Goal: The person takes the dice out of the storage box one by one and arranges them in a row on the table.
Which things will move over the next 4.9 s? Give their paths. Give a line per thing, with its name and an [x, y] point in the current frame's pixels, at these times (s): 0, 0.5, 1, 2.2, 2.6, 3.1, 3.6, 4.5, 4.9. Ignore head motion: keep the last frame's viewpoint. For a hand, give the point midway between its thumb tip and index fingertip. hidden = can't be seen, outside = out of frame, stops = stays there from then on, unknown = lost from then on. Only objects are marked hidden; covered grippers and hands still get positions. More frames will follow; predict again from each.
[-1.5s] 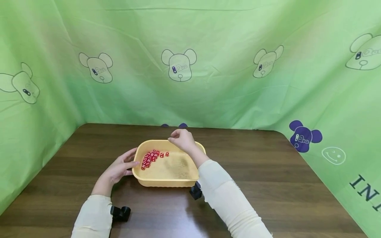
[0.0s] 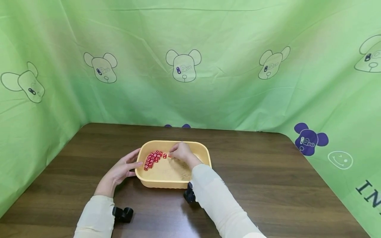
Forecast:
red die with white dots: [170, 155] [170, 157] [170, 158] [178, 149] [187, 144] [199, 137] [213, 145] [217, 165] [216, 167]
right hand: [179, 154] [180, 158] [180, 159] [188, 150] [197, 145] [208, 138] [224, 146] [228, 166] [226, 168]

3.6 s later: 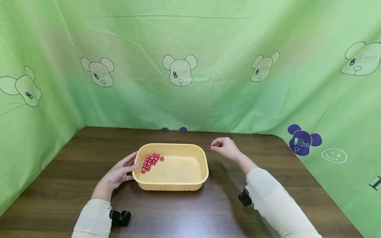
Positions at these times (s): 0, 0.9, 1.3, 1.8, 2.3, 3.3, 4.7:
red die with white dots: [211, 147] [215, 166] [214, 169] stops
right hand: [221, 148] [225, 167] [224, 169] [224, 170] [223, 169] [228, 156] [185, 141]

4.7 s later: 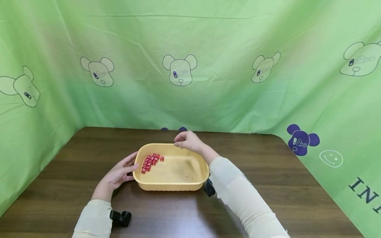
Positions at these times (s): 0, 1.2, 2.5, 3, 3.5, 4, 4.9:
red die with white dots: [162, 159] [162, 159] [161, 161] [161, 162] [161, 154] [173, 146] [211, 149]
right hand: [185, 143] [172, 156] [172, 162] [171, 162] [171, 156] [183, 147] [222, 150]

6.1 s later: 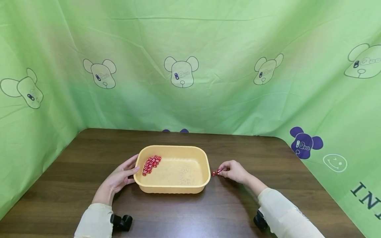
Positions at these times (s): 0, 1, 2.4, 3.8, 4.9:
right hand: [229, 173] [228, 174] [201, 144] [160, 164] [158, 171]

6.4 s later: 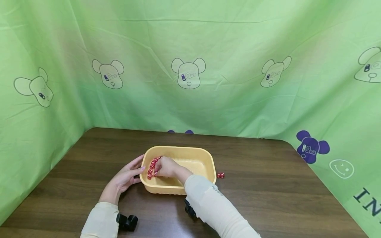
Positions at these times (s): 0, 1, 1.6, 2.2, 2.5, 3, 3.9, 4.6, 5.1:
red die with white dots: [154, 173] [157, 170] [174, 161] [201, 150] [213, 150] [226, 158] [228, 176] stops
right hand: [166, 175] [169, 172] [185, 162] [211, 152] [223, 152] [237, 160] [239, 177] [237, 177] [237, 170]

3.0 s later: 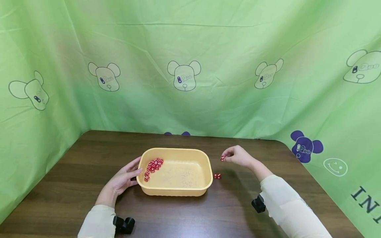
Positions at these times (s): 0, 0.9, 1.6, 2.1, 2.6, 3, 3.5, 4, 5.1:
red die with white dots: [223, 158] [224, 176] stops
right hand: [233, 160] [235, 177] [233, 177] [234, 170] [229, 155] [218, 146] [198, 144] [173, 151] [156, 175]

